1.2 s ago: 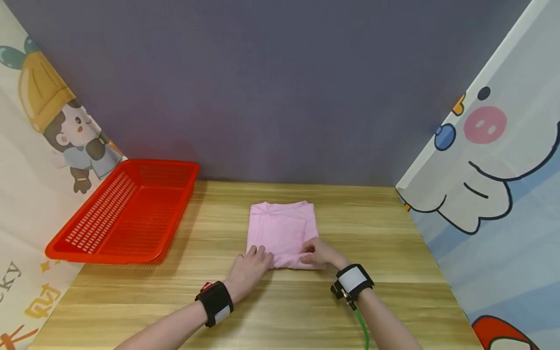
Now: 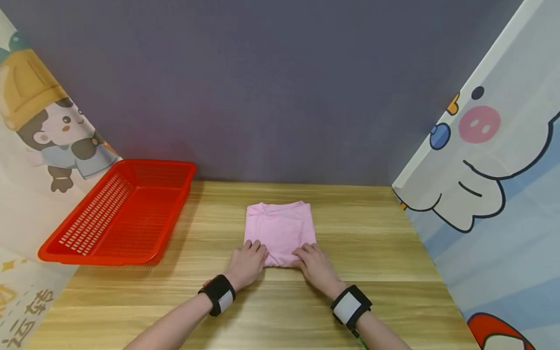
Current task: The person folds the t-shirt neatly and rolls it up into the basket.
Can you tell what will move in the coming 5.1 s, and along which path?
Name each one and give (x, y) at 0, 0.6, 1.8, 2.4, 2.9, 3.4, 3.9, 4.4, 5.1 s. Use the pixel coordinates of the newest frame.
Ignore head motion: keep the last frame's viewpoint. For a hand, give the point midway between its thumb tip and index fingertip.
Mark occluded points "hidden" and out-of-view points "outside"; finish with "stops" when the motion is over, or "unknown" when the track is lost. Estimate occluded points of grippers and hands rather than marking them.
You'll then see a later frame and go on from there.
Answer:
right hand: (294, 261) (296, 257) (295, 258) (294, 255) (294, 252) (294, 251) (291, 252) stops

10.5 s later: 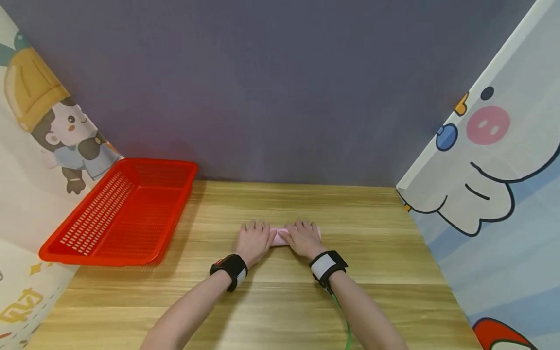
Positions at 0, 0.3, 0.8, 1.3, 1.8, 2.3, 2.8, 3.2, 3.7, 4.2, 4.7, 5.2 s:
pink t-shirt: (279, 237) (278, 235) (278, 234) (279, 236) (281, 239) (280, 238) (276, 235) (268, 234) (246, 228) (208, 212) (178, 198) hidden
left hand: (271, 232) (270, 230) (269, 230) (271, 236) (271, 242) (273, 245) (273, 242) (267, 238) (244, 223) (205, 207) (171, 194) unknown
right hand: (285, 233) (285, 229) (286, 224) (287, 222) (289, 222) (299, 213) (294, 212) (283, 208) (261, 203) (228, 192) (198, 188) unknown

